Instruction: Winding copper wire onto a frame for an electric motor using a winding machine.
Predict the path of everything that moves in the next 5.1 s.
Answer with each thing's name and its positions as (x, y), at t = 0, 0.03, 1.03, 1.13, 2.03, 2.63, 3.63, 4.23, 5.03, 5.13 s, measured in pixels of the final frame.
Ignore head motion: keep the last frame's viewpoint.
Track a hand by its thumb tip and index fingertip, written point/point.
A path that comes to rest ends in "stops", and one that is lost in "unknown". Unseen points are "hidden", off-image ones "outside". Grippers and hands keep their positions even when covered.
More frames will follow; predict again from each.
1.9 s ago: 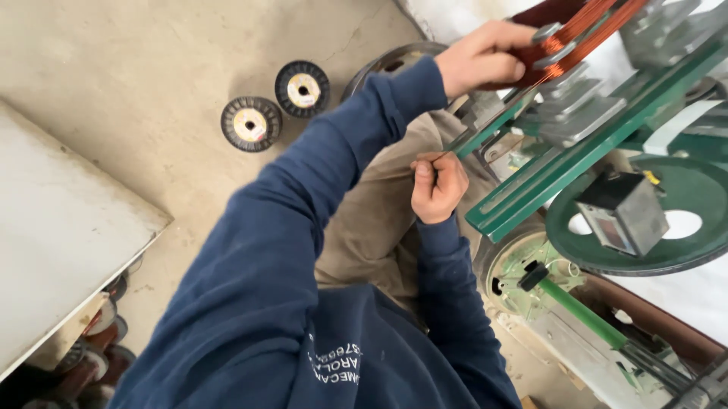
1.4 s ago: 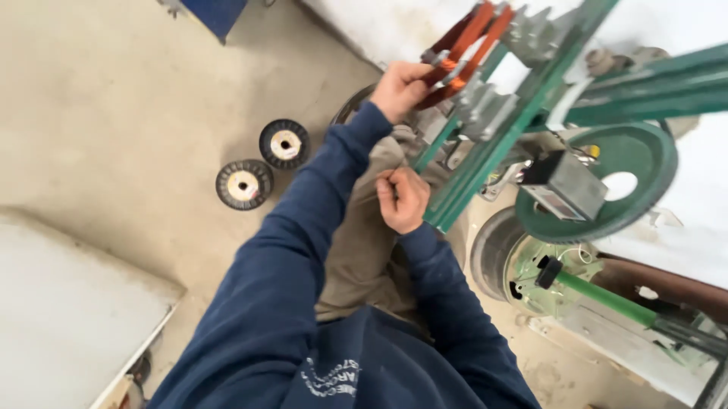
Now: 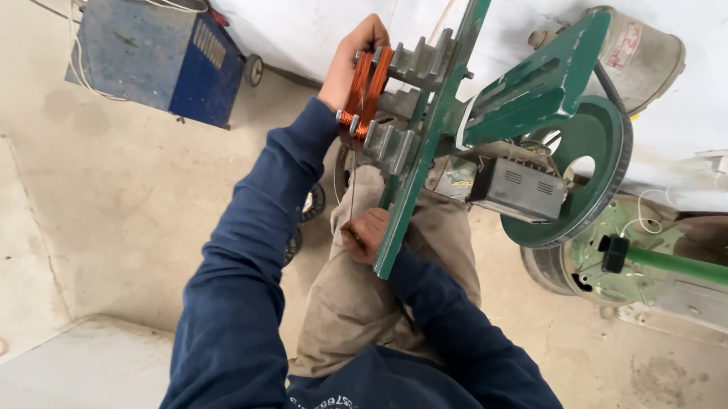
green winding frame with copper coils: (419, 100) (418, 100) (412, 90) (412, 89) (412, 84) (416, 93) (415, 118) (433, 94) (429, 94) (418, 114)
green pulley wheel with crank handle: (565, 170) (565, 170) (565, 170) (565, 170) (565, 170) (565, 170) (564, 161) (569, 153) (566, 149) (565, 160)
copper wire strand: (351, 204) (352, 205) (351, 209) (349, 208) (339, 214) (333, 218) stops
left hand: (392, 48)/(373, 52) (391, 48)/(373, 52) (391, 70)/(395, 48) (385, 71)/(388, 56) (349, 169)/(349, 154) (327, 232)/(335, 237) (327, 236)/(333, 247) stops
right hand: (343, 231)/(348, 230) (344, 230)/(348, 230) (343, 234)/(347, 233) (342, 235)/(347, 234) (338, 247)/(341, 243) (557, 263)/(546, 267) (550, 212)/(565, 208) (596, 118)/(603, 107) (549, 175)/(550, 162) (547, 209)/(561, 205)

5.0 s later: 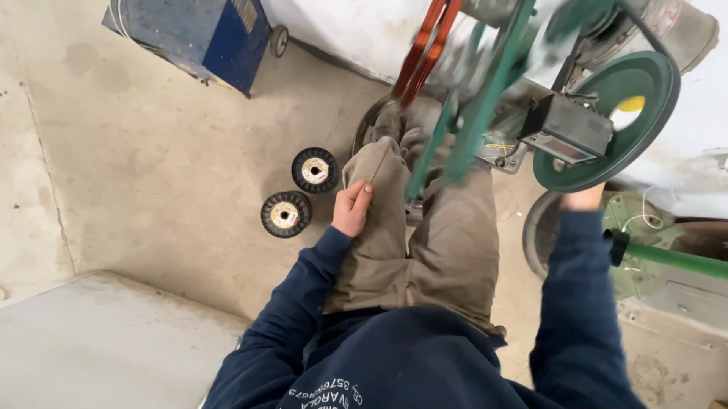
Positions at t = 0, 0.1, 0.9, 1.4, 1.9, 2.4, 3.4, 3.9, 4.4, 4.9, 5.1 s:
green winding frame with copper coils: (478, 62) (471, 74) (478, 72) (474, 58) (469, 73) (480, 60) (477, 69) (471, 52) (475, 53) (470, 47) (472, 46)
green pulley wheel with crank handle: (605, 120) (607, 124) (605, 119) (605, 120) (608, 121) (618, 127) (628, 133) (610, 129) (605, 129) (611, 128) (615, 118)
copper wire strand: (374, 173) (375, 172) (376, 168) (375, 171) (377, 193) (464, 249) outside (456, 120) (407, 145) (392, 154) (321, 231)
left hand: (369, 186)/(372, 197) (369, 185)/(371, 199) (369, 184)/(369, 198) (369, 183)/(371, 196) (362, 203)/(360, 218) (465, 304)/(449, 305) (498, 20)/(465, 78) (324, 46)/(313, 79) (395, 153)/(393, 158) (377, 161)/(378, 163) (347, 127)/(347, 118)
right hand: (584, 150)/(585, 138) (583, 177)/(597, 175) (637, 163)/(647, 159) (568, 153)/(574, 140) (578, 169)/(590, 165) (596, 150)/(593, 145) (585, 140)/(602, 134) (570, 152)/(584, 138) (569, 164)/(573, 159) (568, 161)/(578, 152) (568, 152)/(578, 144)

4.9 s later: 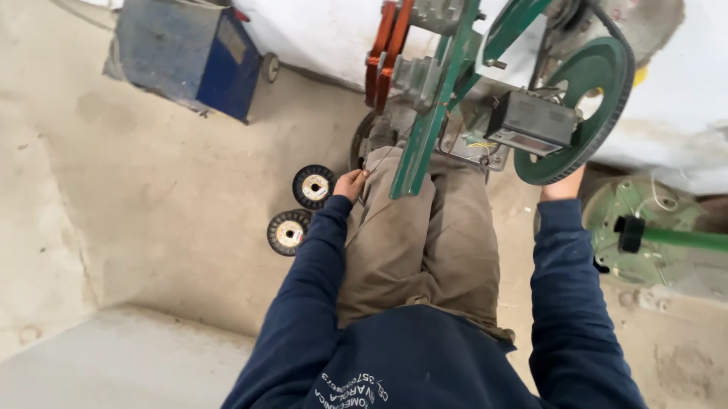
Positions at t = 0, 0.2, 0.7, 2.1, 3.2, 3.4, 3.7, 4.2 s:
green winding frame with copper coils: (430, 55) (430, 54) (430, 54) (430, 54) (467, 116) (468, 122) (470, 118) (471, 117)
green pulley wheel with crank handle: (574, 110) (572, 100) (593, 123) stops
copper wire strand: (375, 162) (311, 240) stops
red and blue cutting pliers: hidden hidden hidden (555, 113) (496, 211) (490, 181) hidden hidden
left hand: (369, 173)/(370, 174) (334, 143)/(333, 135) (335, 69)/(356, 77) (348, 119)/(346, 98) (426, 156)/(434, 159) (431, 154)/(436, 163) stops
right hand: (547, 148)/(556, 138) (544, 139)/(552, 131) (535, 143)/(557, 126) (555, 115)/(557, 110) (480, 225)/(491, 205) (466, 175)/(484, 152) (462, 165)/(475, 146) (463, 167)/(470, 146)

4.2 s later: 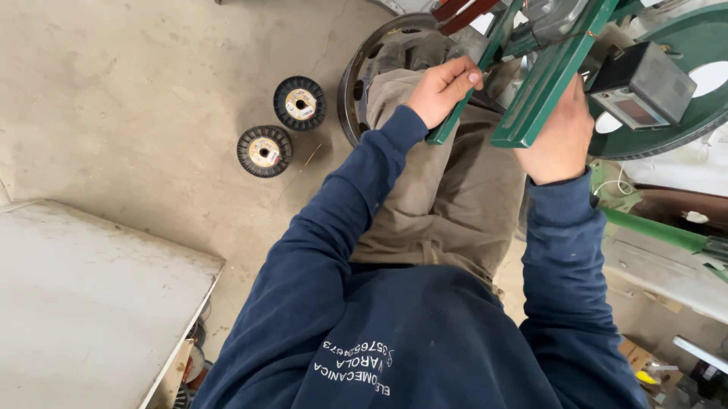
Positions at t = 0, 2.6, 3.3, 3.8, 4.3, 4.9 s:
green winding frame with copper coils: (537, 40) (514, 32) (514, 32) (510, 1) outside outside
red and blue cutting pliers: hidden hidden hidden (690, 111) (577, 122) (593, 100)

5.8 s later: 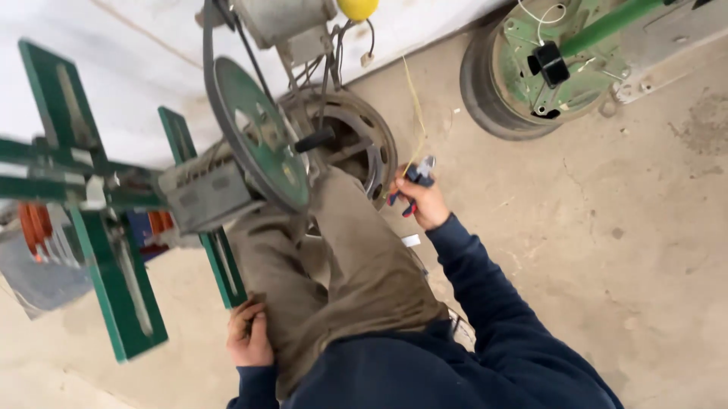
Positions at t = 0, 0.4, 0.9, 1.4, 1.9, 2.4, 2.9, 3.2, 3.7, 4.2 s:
green winding frame with copper coils: (91, 199) (174, 332) stops
red and blue cutting pliers: (416, 180) (420, 277) (479, 219) (492, 148) (517, 237) (398, 299) (388, 297) (390, 285) (393, 276) (397, 273)
yellow string: (420, 119) (393, 233) (404, 265) (394, 250) (365, 254) (360, 269) (363, 275) (367, 270) (363, 275) (365, 278)
left hand: (261, 314)/(260, 305) (389, 305)/(375, 261) (364, 312)/(371, 309) (334, 357)/(359, 335) (354, 279)/(387, 273) (355, 298)/(381, 308) (354, 304)/(380, 308) (346, 297)/(372, 301) (340, 300)/(362, 304) (342, 307)/(364, 311)
right hand: (399, 183)/(398, 177) (401, 291)/(400, 280) (454, 219)/(459, 215) (506, 116)/(504, 123) (509, 227)/(497, 217) (408, 325)/(397, 312) (401, 327)/(388, 306) (399, 315)/(387, 300) (402, 304)/(383, 281) (406, 303)/(384, 277)

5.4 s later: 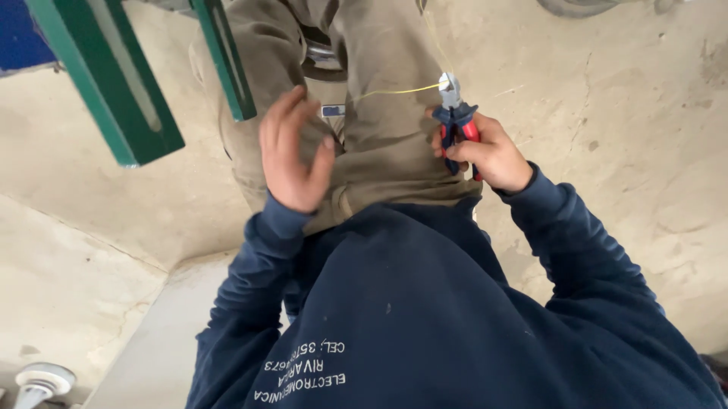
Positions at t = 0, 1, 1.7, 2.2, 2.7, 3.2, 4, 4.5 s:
red and blue cutting pliers: (456, 117) (440, 172) (455, 170) (501, 150) (453, 143) (451, 141) (483, 115) (520, 24)
yellow string: (415, 90) (419, 119) (411, 131) (403, 96) (427, 129) (428, 133) (370, 136) (402, 128)
left hand: (328, 133)/(318, 111) (407, 30)/(432, 49) (373, 55)/(389, 78) (390, 107)/(400, 126) (417, 141)/(438, 152) (422, 144)/(438, 157) (447, 159)/(456, 127) (375, 115)/(401, 105)
right hand: (454, 155)/(431, 116) (434, 194)/(432, 175) (446, 183)/(452, 170) (491, 167)/(497, 149) (447, 170)/(435, 139) (446, 161)/(441, 137) (481, 137)/(486, 99) (499, 49)/(503, 29)

